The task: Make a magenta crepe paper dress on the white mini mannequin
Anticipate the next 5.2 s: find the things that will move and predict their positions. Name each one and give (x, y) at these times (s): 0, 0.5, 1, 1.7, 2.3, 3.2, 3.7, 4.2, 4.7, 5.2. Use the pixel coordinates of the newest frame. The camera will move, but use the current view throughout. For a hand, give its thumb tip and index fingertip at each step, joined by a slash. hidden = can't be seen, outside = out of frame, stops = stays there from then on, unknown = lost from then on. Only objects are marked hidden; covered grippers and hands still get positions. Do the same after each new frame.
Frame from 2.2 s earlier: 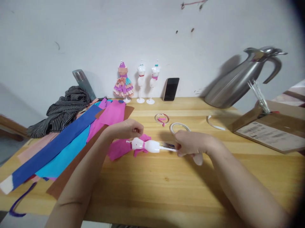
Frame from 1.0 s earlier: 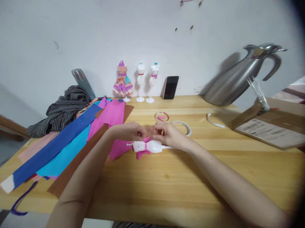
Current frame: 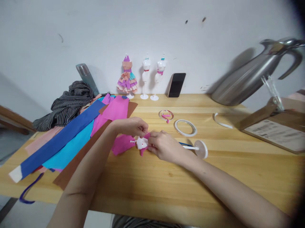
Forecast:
small blue-handled thread snips: (186, 145) (186, 145) (186, 145) hidden hidden hidden hidden hidden (172, 141) (167, 121)
thin white tape strip: hidden hidden hidden hidden hidden (151, 140) (151, 141) (152, 140) (149, 134) (154, 116)
left hand: (139, 135)/(140, 137) (141, 139)/(140, 142) (142, 149)/(144, 152) (142, 145)/(144, 149) (142, 143)/(144, 147) (144, 145)/(145, 146) (144, 144)/(145, 145) (145, 144)/(145, 145) (149, 134)/(149, 134) (152, 121)/(150, 121)
right hand: (150, 146)/(151, 148) (151, 143)/(152, 143) (153, 141)/(153, 143) (157, 137)/(156, 138) (156, 140)/(156, 143) (158, 140)/(156, 144) (158, 142)/(157, 146) (160, 137)/(161, 141) (180, 143)/(183, 143) (172, 127)/(170, 123)

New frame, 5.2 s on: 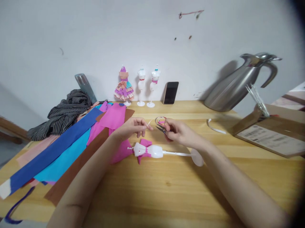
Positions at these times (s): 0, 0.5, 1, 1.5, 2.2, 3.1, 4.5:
left hand: (148, 129)/(146, 129) (151, 125)/(148, 126) (154, 126)/(150, 127) (153, 127)/(149, 127) (153, 128)/(148, 128) (152, 130)/(149, 130) (141, 111)/(148, 114)
right hand: (167, 134)/(166, 131) (160, 128)/(152, 127) (159, 129)/(152, 130) (157, 130)/(154, 133) (154, 131)/(158, 136) (157, 128)/(160, 134) (157, 131)/(156, 132)

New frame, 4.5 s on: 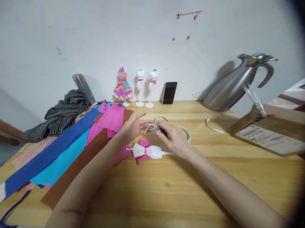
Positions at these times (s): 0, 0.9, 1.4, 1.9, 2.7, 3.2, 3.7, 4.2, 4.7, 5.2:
small blue-handled thread snips: (159, 129) (152, 134) (166, 132) (173, 145) stops
thin white tape strip: (148, 128) (143, 137) (141, 135) (134, 128) (139, 132) (134, 127) (136, 129) (133, 133) stops
left hand: (140, 112)/(147, 114) (155, 135)/(159, 135) (151, 136)/(155, 128) (154, 132)/(160, 129) (155, 134)/(162, 134) (154, 127)/(155, 120) (149, 121)/(152, 121) (147, 124)/(153, 126) (146, 127)/(152, 129) (147, 129)/(153, 130)
right hand: (156, 131)/(155, 133) (153, 135)/(152, 132) (164, 135)/(159, 131) (164, 135)/(162, 135) (162, 130)/(164, 134) (163, 126)/(163, 132) (146, 148)/(148, 155) (145, 145)/(144, 151) (145, 146)/(141, 150) (146, 146)/(142, 151)

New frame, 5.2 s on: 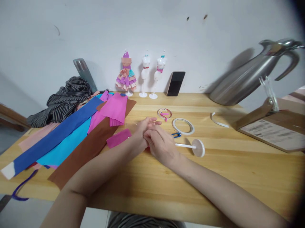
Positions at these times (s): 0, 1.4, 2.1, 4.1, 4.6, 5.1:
thin white tape strip: hidden (151, 131) (147, 137) hidden hidden hidden
right hand: (149, 134)/(144, 140) (152, 130)/(157, 129) (153, 134)/(153, 140) (152, 140)/(153, 146) (150, 138)/(146, 143) (152, 139)/(144, 143)

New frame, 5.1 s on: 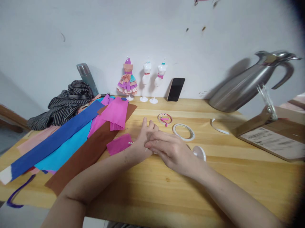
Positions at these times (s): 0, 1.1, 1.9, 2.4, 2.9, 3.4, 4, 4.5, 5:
white mini mannequin with magenta paper top: (155, 146) hidden (157, 143) (158, 142) (160, 142) (159, 142) (158, 141) (159, 141) (158, 143)
thin white tape strip: hidden (143, 126) (143, 128) (143, 129) (133, 133) (136, 138) (143, 135) (137, 132) hidden
left hand: (157, 136)/(155, 139) (145, 125)/(146, 124) unknown

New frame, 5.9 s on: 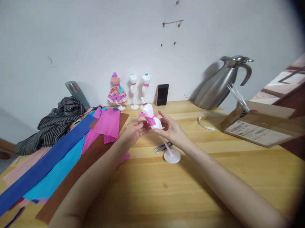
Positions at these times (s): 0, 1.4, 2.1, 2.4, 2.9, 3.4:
white mini mannequin with magenta paper top: (155, 123) (151, 131) (151, 133) stops
right hand: (153, 129)/(157, 110) (154, 127)/(143, 128) (153, 129)/(144, 132) (153, 129)/(145, 133) (152, 130)/(143, 133) (151, 130)/(142, 132)

